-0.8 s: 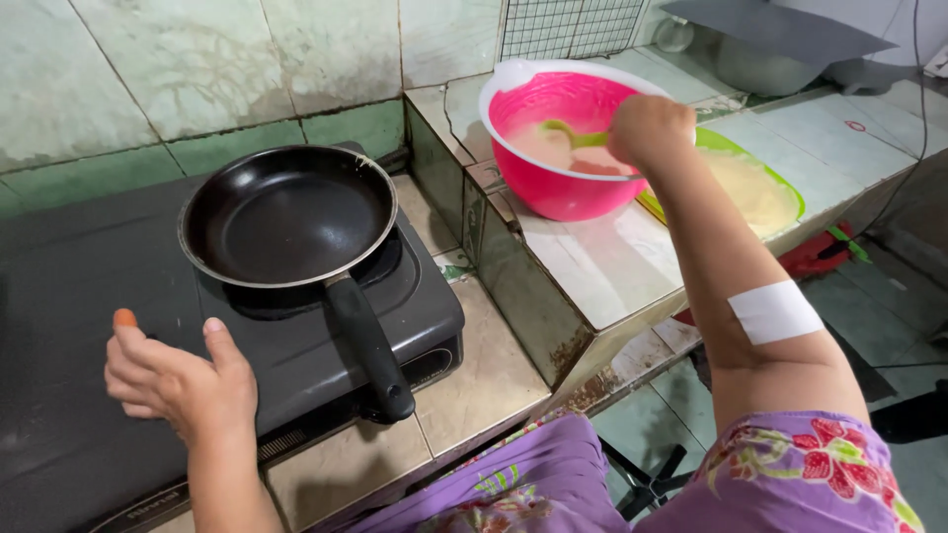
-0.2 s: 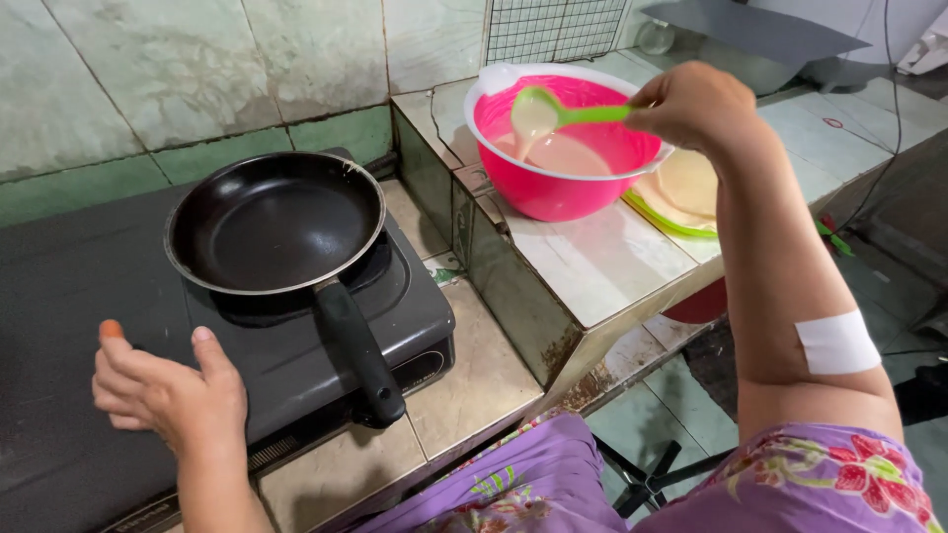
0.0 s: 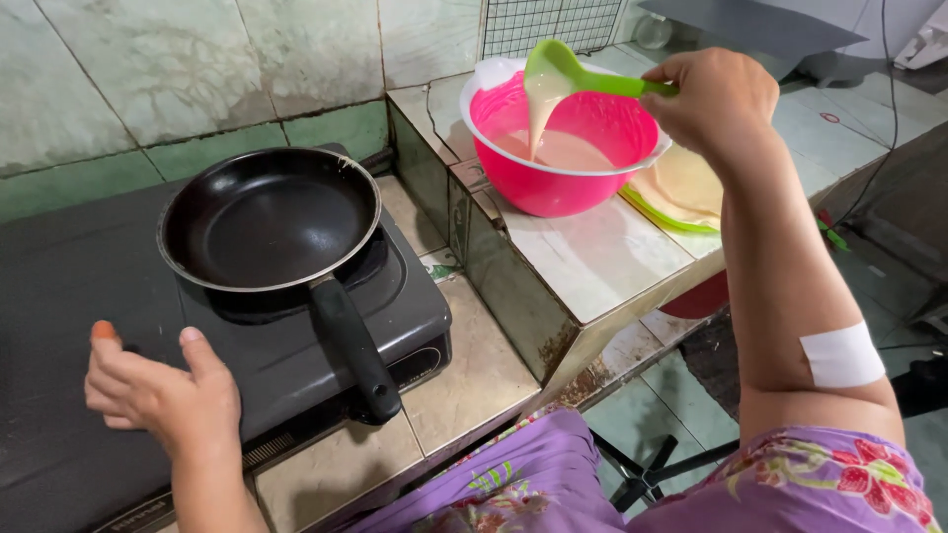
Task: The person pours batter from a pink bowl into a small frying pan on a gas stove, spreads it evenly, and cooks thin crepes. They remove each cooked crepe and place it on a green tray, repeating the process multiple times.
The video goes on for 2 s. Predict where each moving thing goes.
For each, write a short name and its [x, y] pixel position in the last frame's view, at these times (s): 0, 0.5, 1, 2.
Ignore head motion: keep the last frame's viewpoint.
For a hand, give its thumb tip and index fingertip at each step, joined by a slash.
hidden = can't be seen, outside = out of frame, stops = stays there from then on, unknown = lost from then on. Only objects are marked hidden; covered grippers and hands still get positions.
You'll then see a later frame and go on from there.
green plastic ladle: [587, 80] [601, 113] [576, 153] [582, 156]
small black frying pan: [274, 227] [274, 227] [284, 230] [358, 204]
left hand: [198, 343]/[105, 337] [306, 372]/[343, 349] [340, 320]/[372, 316] [394, 363]/[417, 353]
right hand: [645, 102]/[649, 88] [655, 113]/[648, 117] [610, 140]/[613, 136] [615, 142]/[617, 135]

